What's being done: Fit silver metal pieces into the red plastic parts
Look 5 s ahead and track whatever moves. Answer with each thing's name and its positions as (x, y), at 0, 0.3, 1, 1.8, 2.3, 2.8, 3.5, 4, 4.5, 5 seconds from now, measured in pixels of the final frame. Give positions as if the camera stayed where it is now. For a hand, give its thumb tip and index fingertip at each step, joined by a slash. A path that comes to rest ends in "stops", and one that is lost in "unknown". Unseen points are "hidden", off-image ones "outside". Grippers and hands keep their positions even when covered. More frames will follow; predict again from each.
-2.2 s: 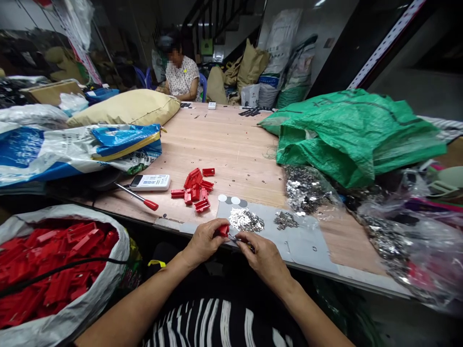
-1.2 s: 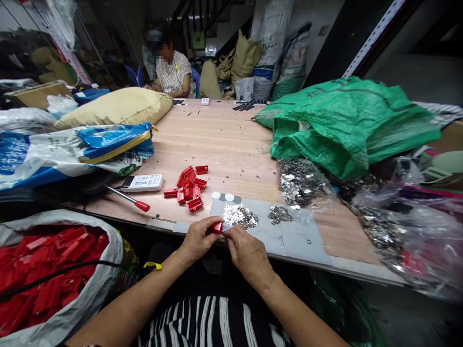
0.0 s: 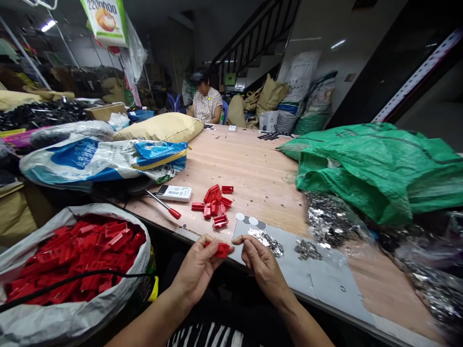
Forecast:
red plastic housing: (220, 222) (220, 222) (222, 223) (236, 238) (240, 253) (240, 256) (244, 261) (240, 261) stops
small yellow-handled screwdriver: (242, 242) (250, 241) (316, 260) (288, 252) (277, 263) (277, 262) (315, 261) (322, 266) (331, 276) (340, 280)
right hand: (244, 240)/(233, 242) (250, 240)/(241, 241) (308, 257)/(306, 258) (286, 254)/(284, 255) (276, 266)/(274, 267) (278, 265)/(274, 265) (314, 263)/(307, 259) (317, 265)/(310, 262) (327, 276)/(329, 279) (337, 281)/(333, 280)

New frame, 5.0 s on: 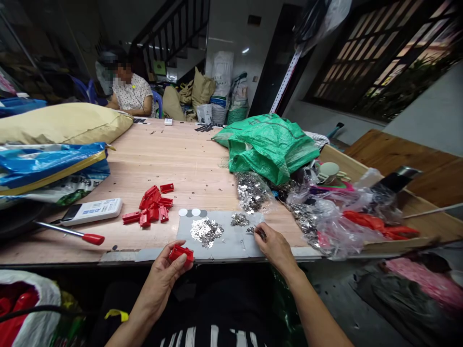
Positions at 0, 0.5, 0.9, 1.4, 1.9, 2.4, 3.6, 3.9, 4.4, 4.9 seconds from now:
red plastic housing: (182, 254) (182, 256) (198, 249) (195, 247) (192, 251) (192, 251) (197, 273) (196, 269) (183, 253) (182, 255)
small yellow-handled screwdriver: (259, 232) (257, 229) (259, 227) (226, 245) (212, 249) (218, 243) (215, 266) (215, 262) (225, 239) (226, 239)
left hand: (185, 252)/(184, 242) (186, 254)/(185, 247) (203, 245)/(198, 234) (202, 253)/(197, 236) (200, 257)/(197, 238) (197, 256)/(195, 239) (199, 281)/(197, 263) (199, 277)/(195, 259) (188, 259)/(185, 244) (188, 262)/(184, 246)
right hand: (257, 234)/(256, 234) (254, 229)/(254, 229) (249, 226)/(249, 227) (216, 246)/(215, 247) (205, 248)/(200, 253) (205, 244)/(208, 245) (207, 275)/(206, 266) (206, 268)/(206, 262) (226, 239)/(224, 240) (225, 239)/(225, 241)

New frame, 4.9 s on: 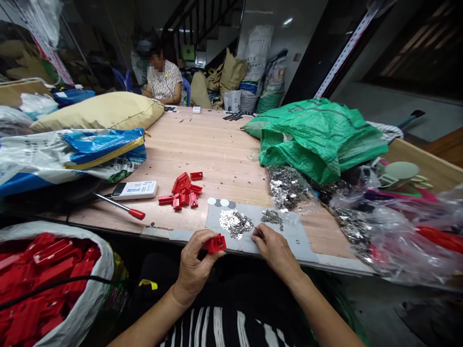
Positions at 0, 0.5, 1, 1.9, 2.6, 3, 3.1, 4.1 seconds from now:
red plastic housing: (216, 244) (218, 245) (222, 250) (226, 246) (227, 248) (226, 250) (224, 245) (225, 247)
small yellow-handled screwdriver: (257, 235) (242, 236) (245, 245) (250, 245) (251, 250) (249, 252) (249, 249) (244, 260)
left hand: (221, 251)/(218, 236) (224, 252)/(222, 237) (227, 257)/(227, 242) (229, 254)/(226, 235) (232, 256)/(229, 232) (234, 261)/(232, 239) (230, 254)/(228, 232) (228, 256)/(228, 232)
right hand: (256, 235)/(256, 237) (227, 234)/(230, 238) (231, 241)/(233, 241) (241, 242)/(238, 243) (238, 249)/(242, 250) (235, 252)/(239, 250) (236, 249)/(237, 246) (231, 261)/(230, 259)

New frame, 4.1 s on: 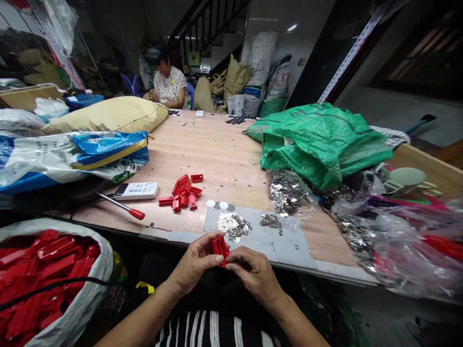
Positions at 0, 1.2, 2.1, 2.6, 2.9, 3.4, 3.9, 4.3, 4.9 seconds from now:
red plastic housing: (221, 250) (214, 238) (215, 241) (217, 241) (217, 243) (212, 240) stops
small yellow-handled screwdriver: (240, 263) (230, 247) (230, 252) (229, 254) (240, 248) (233, 244) (231, 245) (227, 246) (223, 245)
left hand: (223, 259)/(224, 235) (218, 245)/(223, 231) (219, 251)/(219, 229) (220, 253)/(221, 229) (221, 255)/(221, 228) (219, 251)/(214, 235) (214, 244)/(220, 233) stops
right hand: (226, 264)/(226, 262) (230, 247)/(223, 247) (224, 253)/(220, 255) (227, 253)/(220, 255) (227, 250)/(231, 251) (225, 243)/(227, 243) (228, 246)/(222, 244) (227, 246)/(220, 245) (225, 244)/(219, 247)

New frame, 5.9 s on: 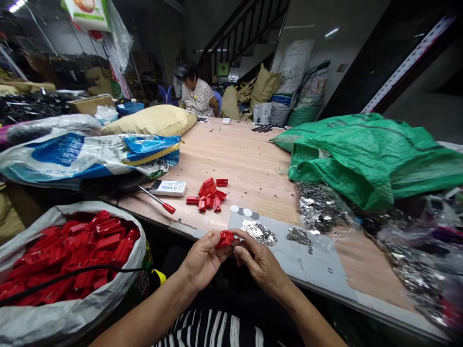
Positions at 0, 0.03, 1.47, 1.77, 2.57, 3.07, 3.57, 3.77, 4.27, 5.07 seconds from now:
red plastic housing: (226, 239) (225, 239) (27, 303) stops
red plastic housing: (217, 204) (217, 204) (217, 204) (217, 204) (218, 240) (221, 250) (228, 244) (231, 246) (230, 254) (231, 258)
small yellow-handled screwdriver: (239, 242) (238, 242) (165, 226) (224, 208) (230, 238) (329, 257) (332, 257) (326, 257) (253, 250) (253, 252)
right hand: (237, 246)/(228, 230) (236, 246)/(228, 230) (162, 233)/(155, 221) (218, 210)/(217, 205) (224, 240)/(225, 247) (317, 254)/(318, 257) (323, 254)/(325, 255) (310, 248)/(311, 248) (245, 247)/(241, 248) (247, 248)/(239, 251)

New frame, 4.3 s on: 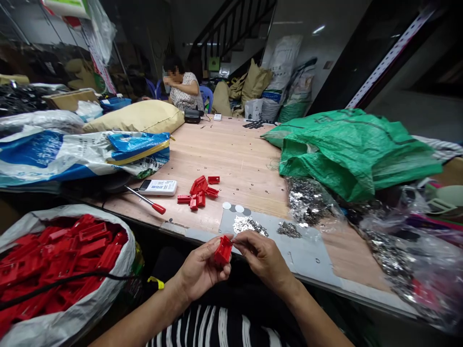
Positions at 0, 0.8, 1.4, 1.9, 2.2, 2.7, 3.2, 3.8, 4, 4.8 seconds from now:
red plastic housing: (222, 252) (223, 255) (224, 258) (230, 246) (225, 237) (227, 247) (170, 204) (214, 229) (220, 233) (226, 240)
small yellow-handled screwdriver: (245, 246) (245, 248) (245, 246) (247, 240) (245, 235) (246, 245) (232, 232) (255, 239) (254, 244) (238, 249)
left hand: (220, 241)/(231, 238) (222, 243)/(232, 240) (225, 245)/(231, 238) (228, 235)/(234, 231) (235, 248)/(234, 230) (233, 253)/(235, 241) (176, 204)/(172, 196) (218, 234)/(217, 224) (224, 238)/(224, 227) (227, 247)/(236, 232)
right hand: (237, 244)/(233, 245) (239, 245)/(231, 248) (233, 249)/(239, 249) (235, 237)/(238, 241) (235, 235)/(240, 237) (234, 241)/(241, 245) (222, 232)/(223, 235) (249, 238)/(244, 237) (248, 242)/(242, 238) (237, 250)/(229, 249)

